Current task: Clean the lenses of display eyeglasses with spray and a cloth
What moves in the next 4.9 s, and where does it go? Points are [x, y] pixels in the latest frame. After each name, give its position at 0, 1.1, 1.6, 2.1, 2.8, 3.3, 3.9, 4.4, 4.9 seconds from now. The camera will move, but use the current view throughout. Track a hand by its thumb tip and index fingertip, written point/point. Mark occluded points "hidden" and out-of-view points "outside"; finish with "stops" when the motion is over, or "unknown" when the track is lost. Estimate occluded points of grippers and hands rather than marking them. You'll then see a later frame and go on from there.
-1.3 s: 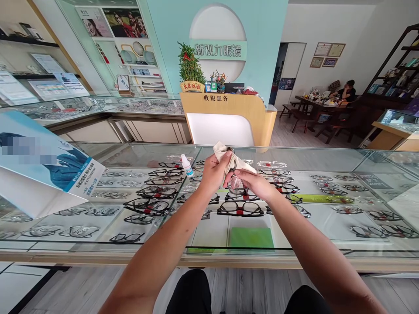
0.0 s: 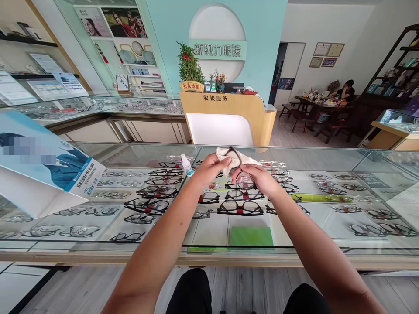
dark-framed eyeglasses: [240, 170] [238, 171] [239, 167] [238, 169] [245, 153] stops
cream cleaning cloth: [230, 160] [231, 160] [232, 160] [231, 159] [240, 175] [240, 176] [244, 175] [243, 172] [240, 172]
left hand: [234, 159]/[232, 163] [238, 156]/[233, 163] [238, 164]/[234, 163] [228, 148]/[226, 164] [242, 158]/[248, 160] [245, 160]/[247, 163] [249, 167]/[246, 169] [252, 173]/[250, 166] [252, 167]/[249, 168]
right hand: [237, 164]/[233, 180] [234, 165]/[232, 182] [239, 162]/[236, 180] [235, 164]/[231, 182] [248, 154]/[234, 159] [248, 154]/[234, 158] [252, 151]/[238, 157] [251, 151]/[237, 155] [248, 153]/[233, 158]

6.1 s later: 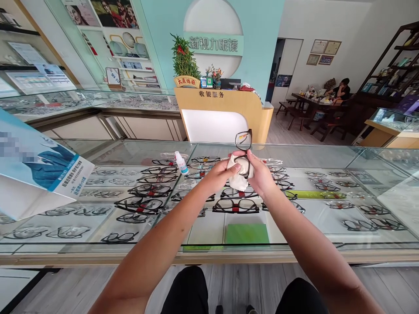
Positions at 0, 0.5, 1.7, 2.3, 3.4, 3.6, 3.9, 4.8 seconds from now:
dark-framed eyeglasses: [244, 152] [244, 152] [245, 153] [242, 152] [245, 155] [246, 159] [245, 163] [228, 144]
cream cleaning cloth: [239, 173] [239, 172] [241, 173] [235, 172] [214, 161] [224, 166] [226, 170] [208, 159]
left hand: [243, 165]/[243, 168] [250, 172]/[245, 166] [243, 164]/[245, 167] [244, 159]/[238, 167] [226, 159]/[221, 146] [237, 170]/[230, 140] [238, 170]/[234, 146] [223, 152]/[201, 134]
right hand: [246, 148]/[234, 156] [246, 149]/[232, 156] [246, 149]/[235, 156] [241, 153]/[226, 156] [247, 151]/[240, 171] [248, 156]/[246, 176] [248, 156]/[247, 181] [240, 160]/[256, 134]

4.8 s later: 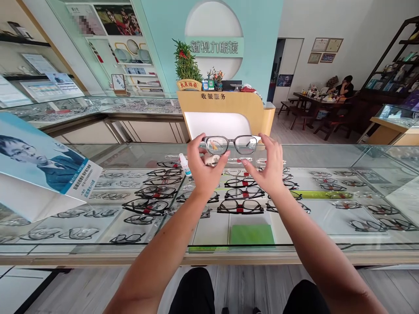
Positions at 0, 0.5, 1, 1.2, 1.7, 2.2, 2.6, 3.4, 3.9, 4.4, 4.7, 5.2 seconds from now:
dark-framed eyeglasses: [231, 145] [234, 147] [238, 147] [240, 148] [241, 150] [241, 148] [241, 147] stops
left hand: [226, 153]/[205, 135] [230, 155]/[206, 135] [232, 160]/[204, 138] [234, 162]/[205, 139] [237, 164]/[205, 140] [235, 161]/[208, 138] [233, 160]/[209, 137] [235, 158]/[214, 141] [235, 157]/[212, 141] [235, 157]/[212, 140] [235, 157]/[213, 139] [232, 155]/[212, 137]
right hand: [244, 161]/[259, 134] [246, 159]/[261, 135] [251, 160]/[267, 135] [252, 161]/[270, 136] [253, 162]/[272, 136] [253, 162]/[270, 138] [253, 162]/[272, 137] [253, 160]/[275, 133] [253, 159]/[272, 133] [251, 157]/[265, 134] stops

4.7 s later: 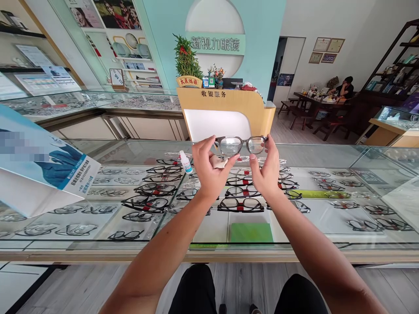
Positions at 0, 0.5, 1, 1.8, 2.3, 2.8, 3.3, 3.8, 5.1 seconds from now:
right hand: [252, 156]/[268, 134] [251, 156]/[271, 133] [250, 156]/[270, 133] [251, 155]/[265, 134] [251, 155]/[266, 134] [251, 155]/[268, 134] [250, 156]/[269, 134] [252, 155]/[268, 133] [271, 143]/[259, 142]

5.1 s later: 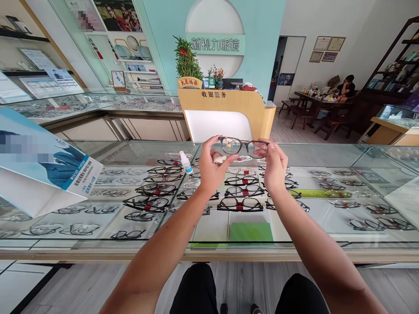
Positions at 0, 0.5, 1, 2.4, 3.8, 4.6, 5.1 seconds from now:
dark-framed eyeglasses: [244, 147] [243, 147] [244, 146] [245, 161] [254, 142] [243, 166] [243, 163]
cream cleaning cloth: [219, 158] [220, 158] [219, 157] [222, 170] [234, 147] [240, 158] [239, 151]
left hand: [236, 155]/[219, 138] [236, 155]/[219, 136] [238, 154]/[220, 139] [242, 167]/[232, 147] [239, 149]/[238, 149] [237, 166]/[238, 161] [238, 160]/[238, 155]
right hand: [269, 143]/[258, 142] [268, 143]/[257, 145] [267, 144]/[255, 146] [249, 161]/[250, 163] [276, 135]/[283, 156] [269, 140]/[278, 157] [266, 141]/[277, 158]

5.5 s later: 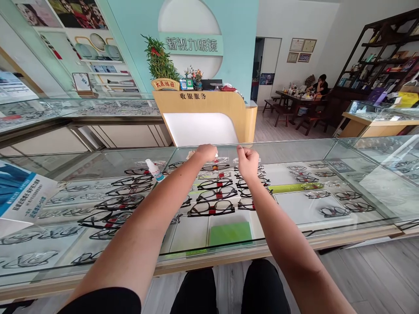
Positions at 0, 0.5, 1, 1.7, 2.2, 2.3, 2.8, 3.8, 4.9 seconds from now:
cream cleaning cloth: [215, 155] [202, 157] [192, 171] [191, 170] [199, 168] [198, 168] [195, 172] [195, 181] [177, 189]
clear-framed eyeglasses: [218, 160] [217, 145] [204, 154] [202, 153] [210, 153] [210, 153] [207, 151] [211, 153] [218, 153]
small white spray bottle: [155, 170] [155, 170] [155, 170] [155, 170] [155, 170] [155, 170] [155, 170] [155, 170] [156, 157]
left hand: [215, 163]/[214, 159] [216, 148]/[215, 149] [206, 158]/[206, 159] [203, 156]/[203, 159] [211, 162]/[209, 166] [211, 163]/[209, 166] [207, 159]/[206, 162] [211, 162]/[209, 164] [166, 160]/[159, 153]
right hand: [238, 145]/[247, 159] [235, 141]/[248, 159] [211, 163]/[217, 167] [225, 152]/[225, 154] [217, 160]/[233, 140] [218, 160]/[233, 140] [229, 162]/[227, 147] [206, 171]/[204, 165] [213, 164]/[212, 160]

